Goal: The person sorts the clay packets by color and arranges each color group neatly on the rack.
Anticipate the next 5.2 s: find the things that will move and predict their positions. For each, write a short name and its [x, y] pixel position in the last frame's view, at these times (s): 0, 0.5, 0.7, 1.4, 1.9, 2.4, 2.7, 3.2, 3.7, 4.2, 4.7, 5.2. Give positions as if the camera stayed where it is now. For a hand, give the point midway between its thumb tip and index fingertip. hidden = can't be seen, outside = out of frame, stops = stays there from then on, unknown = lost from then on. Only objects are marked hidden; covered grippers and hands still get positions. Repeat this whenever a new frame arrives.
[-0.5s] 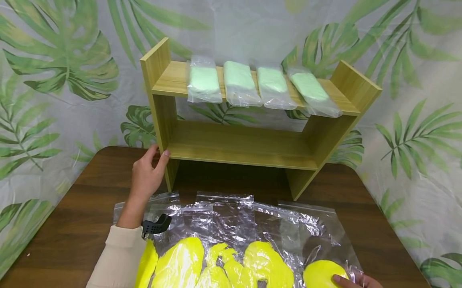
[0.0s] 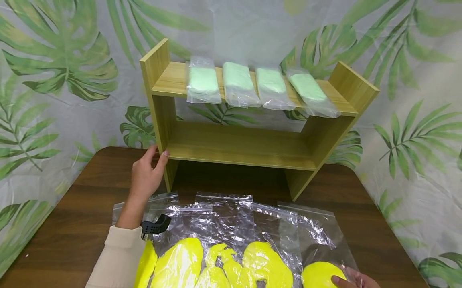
bag with round yellow clay: hidden hidden [336, 255] [326, 236] [305, 223] [291, 197] [289, 189] [278, 184] [278, 176] [279, 171] [286, 161] [285, 159]

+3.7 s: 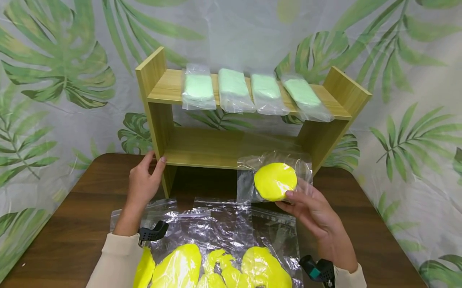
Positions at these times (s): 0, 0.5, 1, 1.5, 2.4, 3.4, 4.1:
bag with round yellow clay: [275, 180] [275, 175] [282, 165] [281, 163] [280, 156] stops
right hand: [287, 185] [291, 182] [299, 176] [297, 176] [306, 172] [306, 180] [305, 208]

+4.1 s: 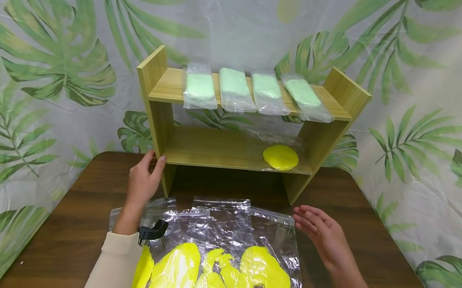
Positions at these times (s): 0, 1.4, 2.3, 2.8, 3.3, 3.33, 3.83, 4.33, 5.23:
bag with curved yellow clay: [265, 262] [265, 262] [265, 263] [274, 264] [278, 264] [278, 264] [281, 264] [282, 266] [288, 252]
right hand: [304, 208] [306, 255] [294, 281] [302, 274] unknown

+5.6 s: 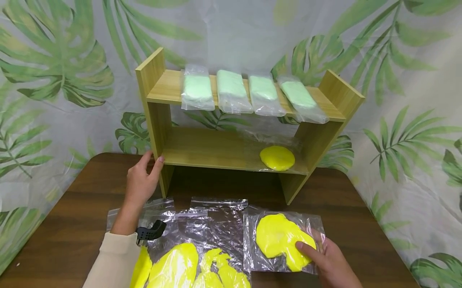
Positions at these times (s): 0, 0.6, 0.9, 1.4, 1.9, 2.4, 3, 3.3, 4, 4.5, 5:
bag with curved yellow clay: [283, 238] [279, 215] [280, 204] [273, 184] [261, 157] [254, 151] [259, 151] [257, 148] [256, 143] [255, 146] [254, 147]
right hand: [298, 235] [293, 211] [295, 201] [291, 182] [278, 153] [269, 144] [269, 154] [272, 147] [276, 139] [272, 147] [272, 150]

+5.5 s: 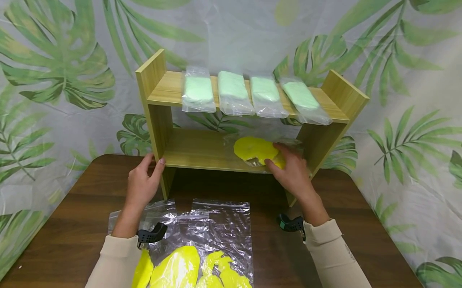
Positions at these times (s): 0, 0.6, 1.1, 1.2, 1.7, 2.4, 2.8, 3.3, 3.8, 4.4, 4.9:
right hand: [272, 152] [271, 152] [275, 158] [276, 160] [279, 183] [266, 215] [262, 228] [259, 240] [258, 246] [252, 269] [254, 273]

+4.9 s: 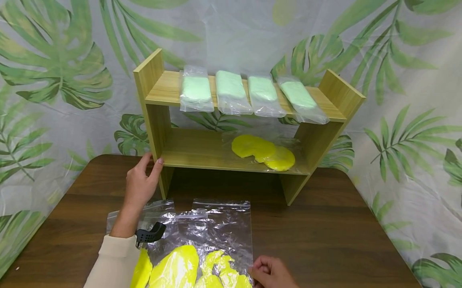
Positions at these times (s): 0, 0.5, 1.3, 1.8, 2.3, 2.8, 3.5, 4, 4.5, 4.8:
bag with ragged yellow clay: [221, 266] [231, 261] [236, 261] [239, 260] [238, 262] [242, 254] [247, 222] [248, 188] [238, 187] [238, 189]
right hand: [252, 271] [257, 259] [252, 262] [254, 264] [251, 261] [259, 244] [264, 206] [271, 176] [261, 174] [257, 176]

